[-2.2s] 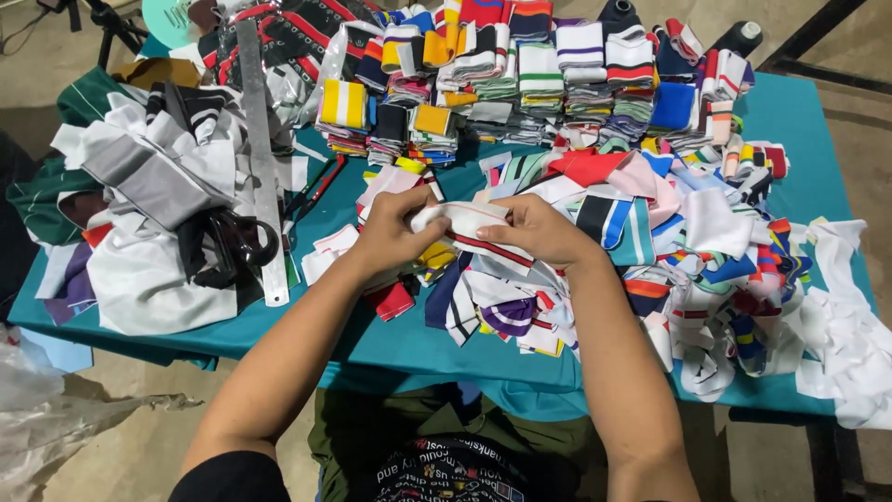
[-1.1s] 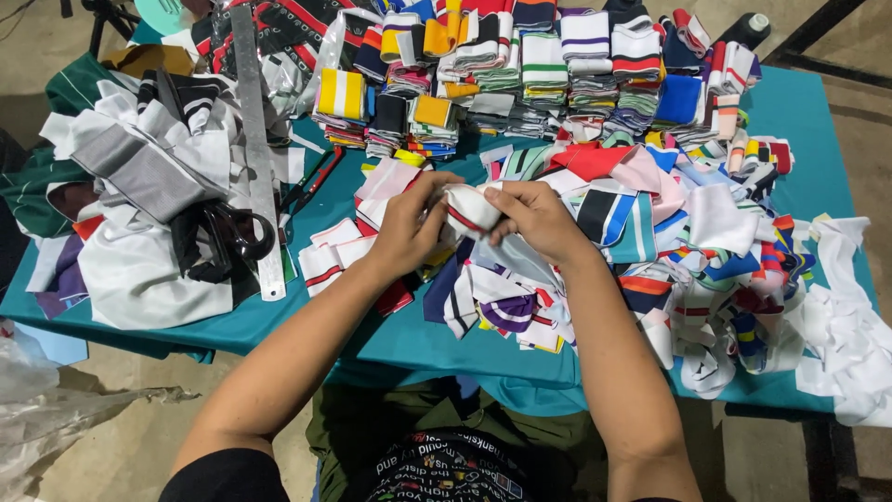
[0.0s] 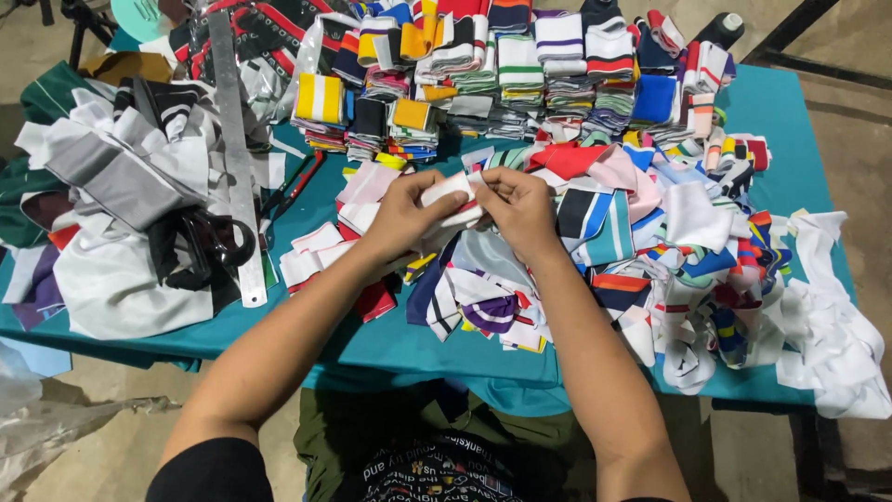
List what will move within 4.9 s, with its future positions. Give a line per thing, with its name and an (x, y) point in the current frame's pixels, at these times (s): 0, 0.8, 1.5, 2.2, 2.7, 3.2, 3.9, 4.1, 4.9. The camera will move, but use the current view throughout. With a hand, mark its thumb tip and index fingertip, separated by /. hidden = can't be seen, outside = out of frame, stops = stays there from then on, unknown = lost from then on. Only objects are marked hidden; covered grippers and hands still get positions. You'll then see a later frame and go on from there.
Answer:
white fabric strip with red stripe: (452, 204) (443, 204) (485, 212) (520, 195) (468, 195) (493, 194) (507, 214) (507, 204) (410, 244)
left hand: (464, 197)/(457, 204) (461, 200)/(438, 214) (404, 249)/(397, 254) (375, 252)/(382, 223) (346, 215)/(345, 230) (365, 229)/(365, 233) (359, 264)/(364, 263) (350, 224)/(350, 237) (263, 232)/(266, 223)
right hand: (468, 187)/(462, 185) (461, 193)/(458, 194) (599, 162)/(605, 153) (704, 119)/(709, 113) (602, 157)/(602, 155) (654, 142)/(651, 144) (670, 162)/(670, 160) (670, 176)/(671, 174) (545, 204)/(549, 193)

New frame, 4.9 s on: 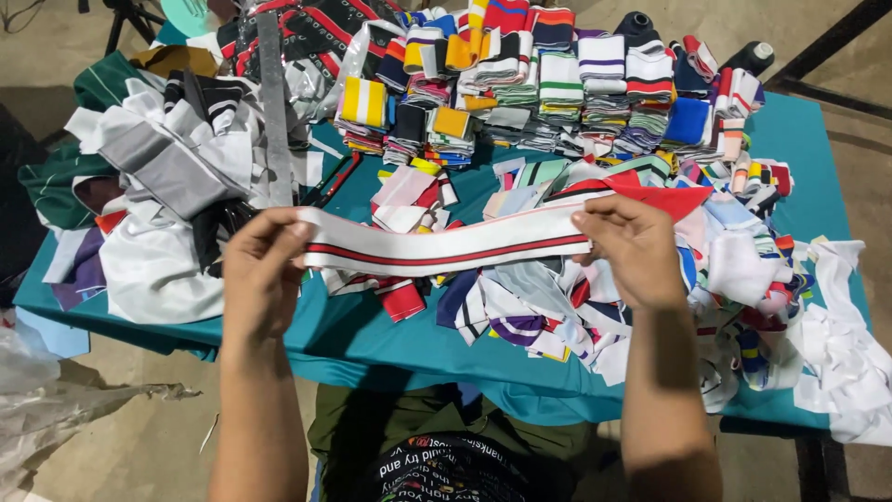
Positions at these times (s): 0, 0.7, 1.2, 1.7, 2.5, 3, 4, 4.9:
white fabric strip with red stripe: (443, 250) (474, 264) (473, 264) (469, 266) (462, 261) (447, 259) (475, 306) (441, 283)
left hand: (303, 230)/(306, 221) (473, 263)/(471, 246) (468, 263)/(469, 247) (467, 261)/(465, 249) (463, 266)/(462, 256) (441, 249)/(442, 246) (462, 271)/(474, 268) (389, 251)/(394, 238)
right hand: (576, 219)/(580, 209) (483, 251)/(482, 241) (482, 251)/(479, 246) (474, 255)/(474, 250) (486, 272)/(475, 269) (515, 302)/(505, 271) (464, 331)/(468, 325) (478, 295)/(457, 284)

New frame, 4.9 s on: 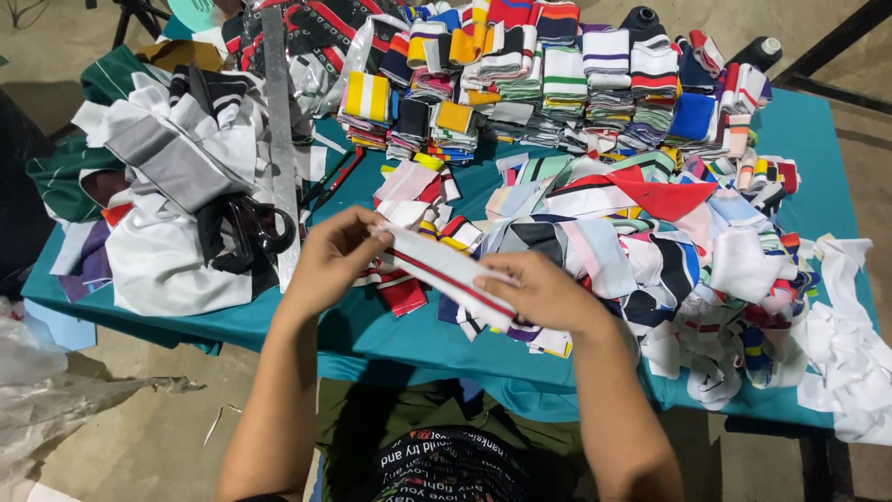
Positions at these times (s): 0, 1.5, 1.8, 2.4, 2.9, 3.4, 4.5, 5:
white fabric strip with red stripe: (446, 275) (431, 212) (437, 207) (478, 199) (471, 211) (463, 205) (458, 218) (455, 220)
left hand: (394, 241)/(400, 229) (381, 204)/(388, 198) (376, 201)/(380, 192) (430, 213)/(430, 201) (472, 209)/(470, 198) (472, 197)/(462, 193) (434, 237)/(446, 214) (439, 234)/(445, 217)
right hand: (483, 286)/(461, 275) (486, 219)/(476, 215) (488, 208)/(481, 205) (518, 170)/(519, 166) (481, 205)/(477, 199) (471, 211)/(468, 207) (476, 228)/(459, 211) (472, 227)/(456, 215)

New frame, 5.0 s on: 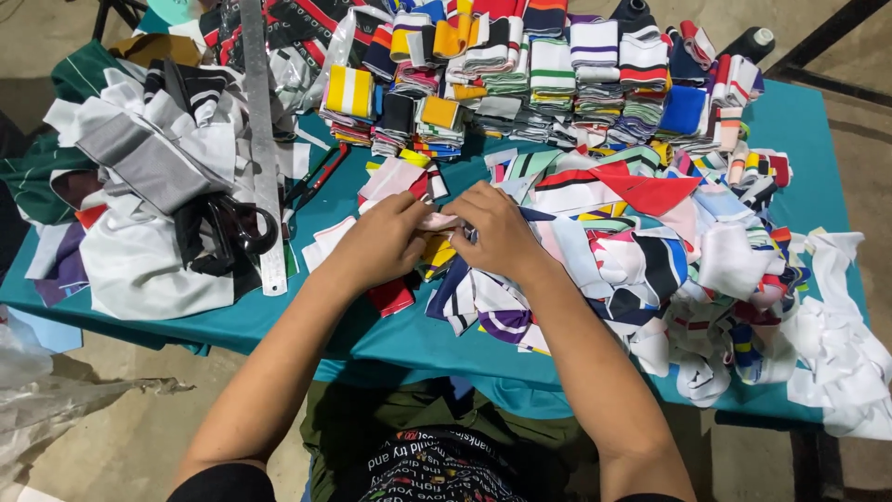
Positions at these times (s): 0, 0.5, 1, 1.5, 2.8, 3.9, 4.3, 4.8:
white fabric strip with red stripe: (439, 222) (448, 219) (476, 196) (460, 204) (448, 201) stops
left hand: (423, 237)/(429, 219) (421, 239)/(430, 227) (450, 222)/(458, 213) (454, 218)/(457, 204) (441, 209)/(445, 197) (439, 194)/(447, 182) stops
right hand: (457, 229)/(441, 217) (463, 225)/(447, 217) (498, 201)/(482, 174) (477, 198)/(453, 196) (456, 203)/(452, 200) (456, 205)/(455, 184) (457, 200)/(453, 182) (457, 204)/(461, 179)

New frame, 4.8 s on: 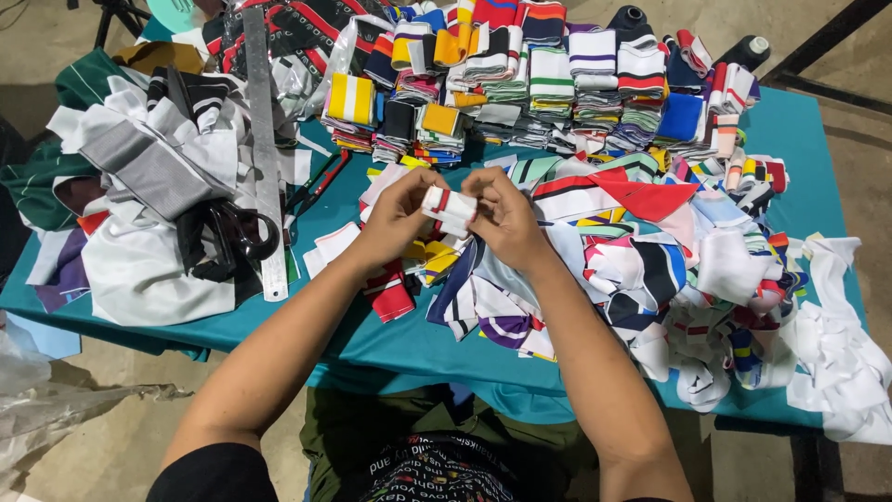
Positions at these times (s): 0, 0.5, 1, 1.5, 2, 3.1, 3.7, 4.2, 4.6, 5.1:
white fabric strip with red stripe: (449, 209) (450, 211) (456, 201) (457, 197) (459, 193) (480, 154) stops
left hand: (444, 203)/(449, 189) (437, 194)/(444, 185) (453, 214)/(456, 188) (450, 209)/(451, 192) (452, 214)/(450, 195) (466, 242)/(464, 233) stops
right hand: (461, 211)/(465, 186) (476, 199)/(460, 199) (459, 209)/(466, 182) (457, 210)/(459, 196) (473, 197)/(475, 182) (486, 145)/(477, 141) (484, 146)/(485, 145) (490, 170)/(487, 153) (504, 206)/(495, 186) (499, 212)/(495, 203)

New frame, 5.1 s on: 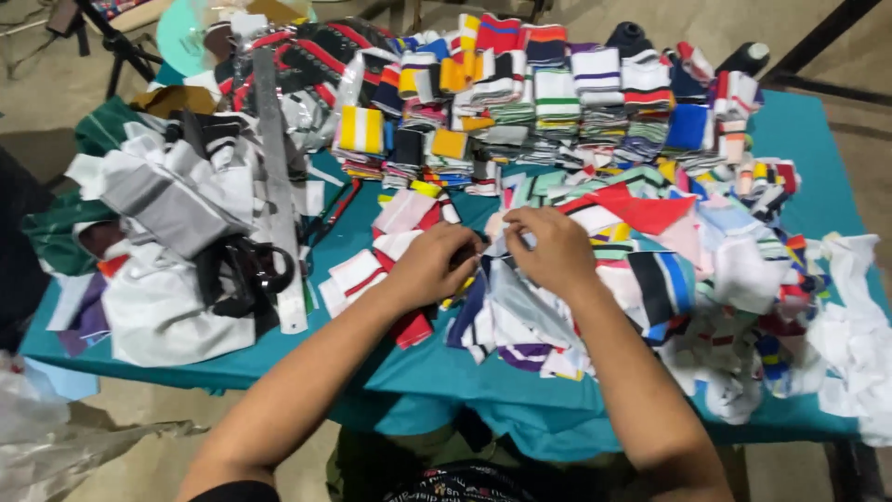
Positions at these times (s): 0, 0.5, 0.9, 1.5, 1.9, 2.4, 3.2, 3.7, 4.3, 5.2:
left hand: (478, 263)/(478, 249) (483, 265)/(487, 248) (490, 259)/(485, 248) (493, 258)/(486, 249) (494, 258)/(487, 251) (492, 257)/(487, 252) (495, 260)/(488, 250) (492, 261)/(487, 252) (437, 218)/(436, 211) (404, 250)/(398, 227)
right hand: (512, 230)/(507, 222) (505, 239)/(507, 231) (509, 242)/(506, 233) (544, 221)/(522, 201) (542, 214)/(532, 204) (537, 215)/(529, 203) (521, 239)/(516, 218) (527, 265)/(510, 233) (569, 237)/(579, 234) (478, 251)/(465, 235)

